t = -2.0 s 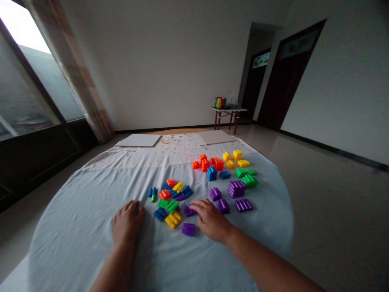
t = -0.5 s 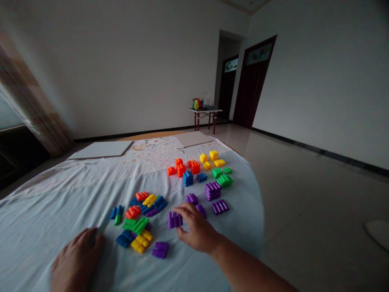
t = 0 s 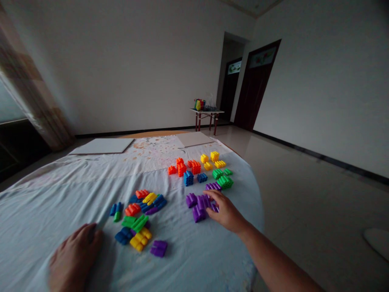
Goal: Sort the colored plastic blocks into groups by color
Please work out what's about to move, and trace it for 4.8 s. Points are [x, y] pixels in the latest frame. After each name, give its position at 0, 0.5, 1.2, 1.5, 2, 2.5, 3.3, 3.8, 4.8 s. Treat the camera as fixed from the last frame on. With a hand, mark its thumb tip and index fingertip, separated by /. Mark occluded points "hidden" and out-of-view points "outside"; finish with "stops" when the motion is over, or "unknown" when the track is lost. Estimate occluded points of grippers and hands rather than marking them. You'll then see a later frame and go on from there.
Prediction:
purple plastic block: [204, 201] [221, 198] [207, 200] [215, 185] [213, 188] [213, 188] [213, 188] [213, 188] hidden
purple plastic block: [159, 248] [159, 248] [159, 248] [159, 248] [159, 248] [159, 248] [162, 235] [193, 199] [212, 186]
right hand: [210, 209]/[203, 192] [227, 203]/[218, 191] [213, 205]/[206, 193] [220, 188]/[214, 178] [226, 210]/[216, 200] [215, 208]/[207, 198] [161, 245]/[156, 229] [194, 205]/[191, 193] [210, 188]/[210, 181]

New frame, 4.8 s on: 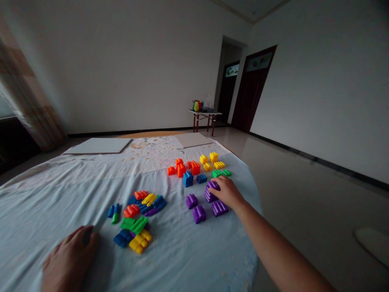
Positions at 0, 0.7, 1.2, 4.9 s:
green plastic block: [139, 225] [139, 225] [150, 225] [225, 183]
right hand: [210, 189]/[210, 182] [167, 223]/[161, 213] [157, 224]/[147, 222] unknown

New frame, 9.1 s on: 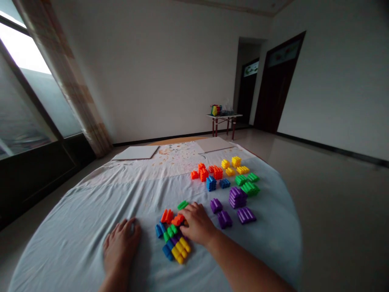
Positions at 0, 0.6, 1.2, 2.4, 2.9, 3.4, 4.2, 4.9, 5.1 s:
orange plastic block: [178, 220] [173, 225] [177, 232] [214, 155] [215, 162] [217, 168] stops
orange plastic block: [167, 217] [167, 217] [167, 217] [167, 217] [167, 217] [167, 217] [168, 216] [203, 166] [196, 168]
right hand: [181, 227]/[178, 216] [182, 228]/[177, 224] [179, 236]/[169, 228] [214, 161]/[211, 154] [218, 167]/[212, 163] [222, 172]/[216, 166] [167, 224]/[167, 213] [206, 170]/[200, 165] [199, 171]/[194, 168]

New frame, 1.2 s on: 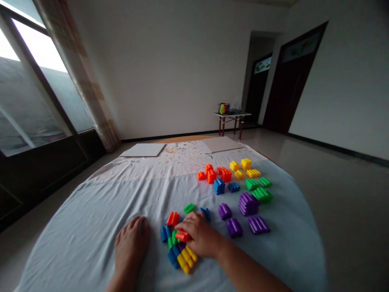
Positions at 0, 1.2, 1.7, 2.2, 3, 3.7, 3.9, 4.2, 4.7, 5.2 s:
orange plastic block: [183, 236] [222, 155] [223, 163] [226, 169] stops
orange plastic block: [173, 219] [173, 219] [173, 219] [173, 219] [174, 218] [211, 167] [203, 169] [200, 172] stops
blue plastic block: hidden hidden hidden hidden hidden [170, 220] [170, 220] [170, 220] [170, 220] [169, 232]
right hand: [185, 241]/[175, 231] [223, 162]/[219, 154] [226, 169]/[220, 163] [230, 175]/[224, 167] [173, 227]/[173, 214] [215, 171]/[208, 165] [207, 172]/[201, 169] [202, 173]/[198, 173] [188, 190]/[181, 184] [165, 248]/[162, 231]

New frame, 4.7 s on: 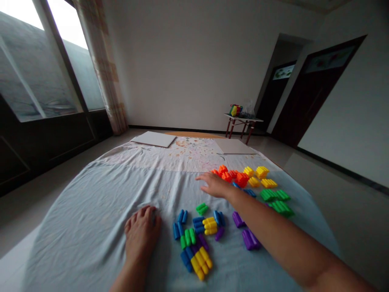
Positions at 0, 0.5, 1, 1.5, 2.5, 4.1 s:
blue plastic block: [182, 217] [180, 228] [186, 221] [204, 219] [216, 214] [193, 205]
left hand: [157, 215]/[156, 210] [157, 215]/[156, 209] [157, 213]/[155, 208] [158, 213]/[155, 208] [195, 217]/[194, 217] [159, 212]/[161, 213]
right hand: [202, 188]/[195, 180] [177, 245]/[174, 226] [180, 238]/[182, 217] [203, 231]/[202, 211] [218, 207]/[216, 204] [200, 203]/[198, 201]

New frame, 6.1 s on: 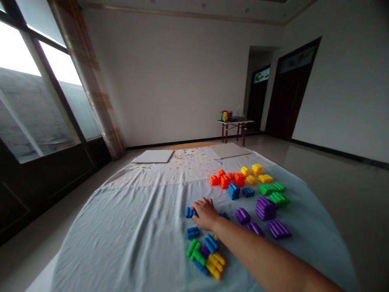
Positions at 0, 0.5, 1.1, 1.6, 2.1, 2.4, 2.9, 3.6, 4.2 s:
blue plastic block: [191, 213] [222, 187] [247, 186] [248, 188] stops
blue plastic block: [224, 216] [224, 216] [224, 216] [224, 216] [224, 216] [224, 216] [219, 216] [218, 213] [232, 183]
right hand: [193, 217]/[192, 210] [225, 195]/[218, 182] [255, 188]/[245, 186] [232, 191]/[222, 188] [204, 212]/[197, 209] [213, 210]/[204, 202] [220, 219]/[213, 210] [222, 217]/[212, 208] [238, 184]/[227, 179]

